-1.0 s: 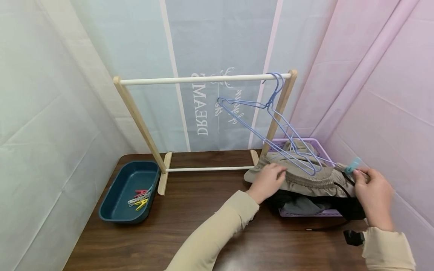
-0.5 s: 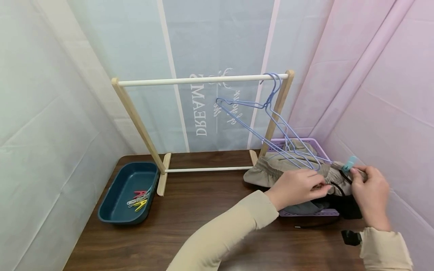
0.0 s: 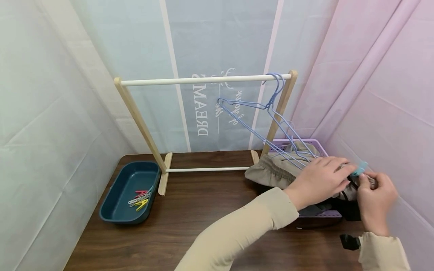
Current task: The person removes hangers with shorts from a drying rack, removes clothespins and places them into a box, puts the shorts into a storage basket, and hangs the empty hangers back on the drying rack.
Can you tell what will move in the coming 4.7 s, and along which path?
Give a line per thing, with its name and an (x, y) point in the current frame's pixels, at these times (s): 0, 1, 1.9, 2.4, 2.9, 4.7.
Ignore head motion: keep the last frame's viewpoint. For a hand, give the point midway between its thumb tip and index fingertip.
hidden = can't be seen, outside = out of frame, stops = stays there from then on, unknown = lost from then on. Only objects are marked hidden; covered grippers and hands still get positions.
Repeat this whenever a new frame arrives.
teal clothespin: (360, 169) hidden hidden (348, 176) (330, 148) (145, 169)
khaki drawstring shorts: (290, 170) (292, 172) (292, 170) (292, 169) (321, 180) (325, 179)
blue wire hanger: (302, 156) (304, 158) (296, 159) (295, 158) (315, 147) (340, 159)
left hand: (358, 173) (372, 182) (361, 180) (355, 167) (332, 145) (146, 166)
right hand: (370, 175) (374, 182) (366, 179) (370, 182) (388, 185) (411, 196)

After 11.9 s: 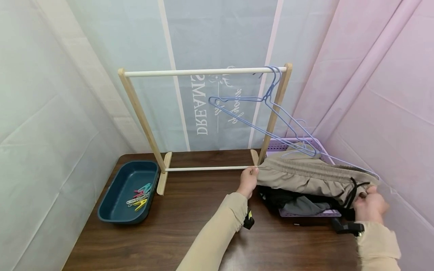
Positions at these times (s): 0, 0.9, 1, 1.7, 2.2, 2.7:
khaki drawstring shorts: (311, 177) (302, 173) (302, 173) (305, 175) stops
blue wire hanger: hidden (315, 149) (315, 149) (317, 152) (319, 155) (318, 157)

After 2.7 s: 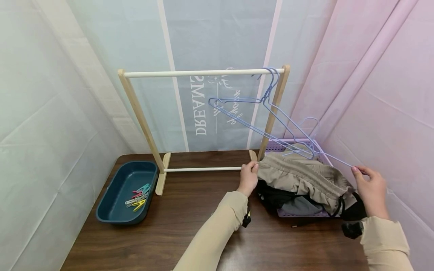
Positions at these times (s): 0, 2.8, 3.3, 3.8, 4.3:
blue wire hanger: (315, 158) (352, 167) (364, 161) (368, 152) (372, 142)
left hand: (263, 166) (276, 167) (274, 171) (266, 169) (242, 161)
right hand: (362, 169) (408, 197) (413, 194) (413, 188) (416, 180)

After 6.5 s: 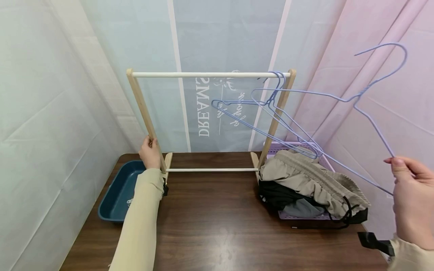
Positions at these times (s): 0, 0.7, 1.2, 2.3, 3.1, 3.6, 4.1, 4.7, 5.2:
blue wire hanger: (338, 120) (296, 122) (280, 120) (267, 120) (265, 121) (264, 122) (261, 121) (258, 122) (257, 122)
right hand: (397, 157) (355, 150) (335, 142) (314, 134) (309, 136) (307, 138) (303, 138) (297, 139) (296, 139)

